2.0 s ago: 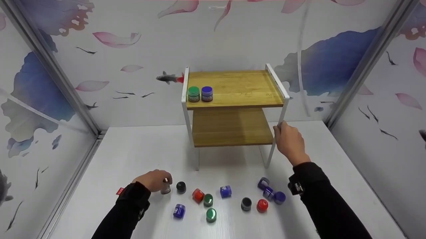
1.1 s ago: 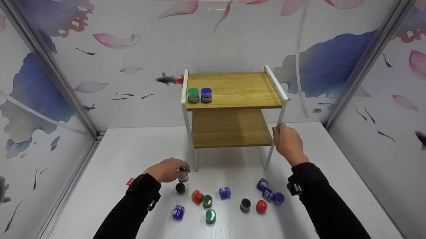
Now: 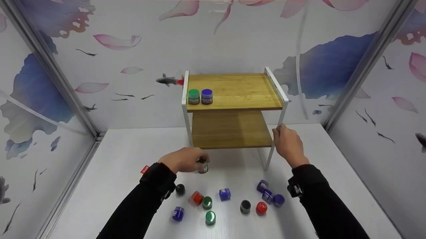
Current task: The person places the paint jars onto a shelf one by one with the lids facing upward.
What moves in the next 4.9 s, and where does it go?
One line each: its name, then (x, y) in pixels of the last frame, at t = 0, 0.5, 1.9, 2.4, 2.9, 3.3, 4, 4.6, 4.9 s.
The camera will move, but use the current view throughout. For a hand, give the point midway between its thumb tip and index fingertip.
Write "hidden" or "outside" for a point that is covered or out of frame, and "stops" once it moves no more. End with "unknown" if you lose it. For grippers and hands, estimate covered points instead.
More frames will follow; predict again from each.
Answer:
dark green paint jar: (202, 166) (210, 157) (224, 107) (221, 95) stops
left hand: (210, 167) (218, 157) (232, 107) (230, 94) (229, 94) (229, 95) (230, 93) (220, 93) (216, 101)

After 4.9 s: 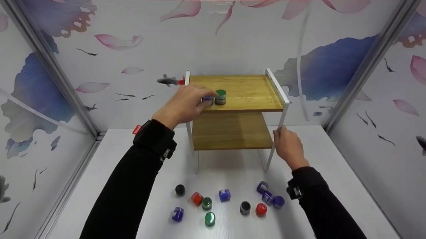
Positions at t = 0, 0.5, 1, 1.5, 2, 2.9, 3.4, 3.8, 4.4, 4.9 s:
blue paint jar: (178, 214) (178, 214) (178, 214) (178, 214) (178, 214) (178, 214) (179, 213) (179, 210) (183, 206) (184, 207)
left hand: (217, 102) (217, 123) (215, 157) (206, 183) (190, 199) (187, 211) (190, 209) stops

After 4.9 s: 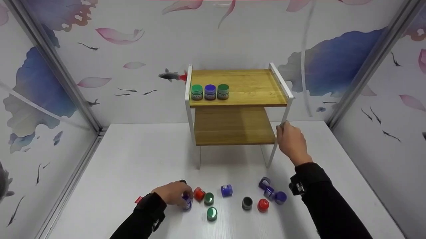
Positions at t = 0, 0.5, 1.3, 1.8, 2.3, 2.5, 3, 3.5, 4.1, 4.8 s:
blue paint jar: (186, 202) (186, 199) (189, 193) (191, 189) (199, 179) (202, 174) (214, 166) (225, 154) (234, 135) (240, 112)
left hand: (194, 203) (193, 201) (196, 195) (198, 190) (207, 181) (210, 176) (221, 168) (232, 155) (240, 137) (247, 114)

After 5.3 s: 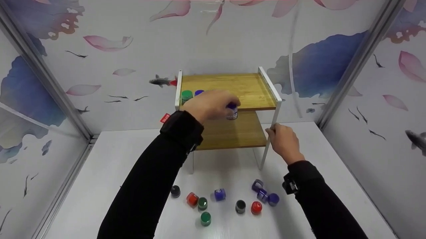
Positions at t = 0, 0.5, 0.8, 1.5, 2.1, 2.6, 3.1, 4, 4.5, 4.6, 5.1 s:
blue paint jar: (232, 112) (233, 98) (231, 96) (226, 97) stops
left hand: (239, 113) (239, 100) (236, 96) (231, 94) (233, 92) (230, 99) (223, 112) (207, 152) (193, 173) (191, 176) (186, 188)

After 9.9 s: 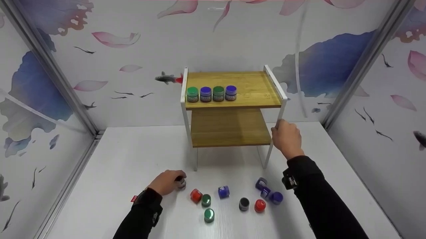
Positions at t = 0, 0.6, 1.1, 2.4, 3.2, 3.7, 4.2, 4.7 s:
black paint jar: (180, 182) (183, 179) (187, 175) (213, 158) (234, 135) (242, 113) (245, 96) (244, 94)
left hand: (187, 181) (190, 179) (195, 175) (221, 160) (241, 137) (249, 115) (253, 95) (252, 92)

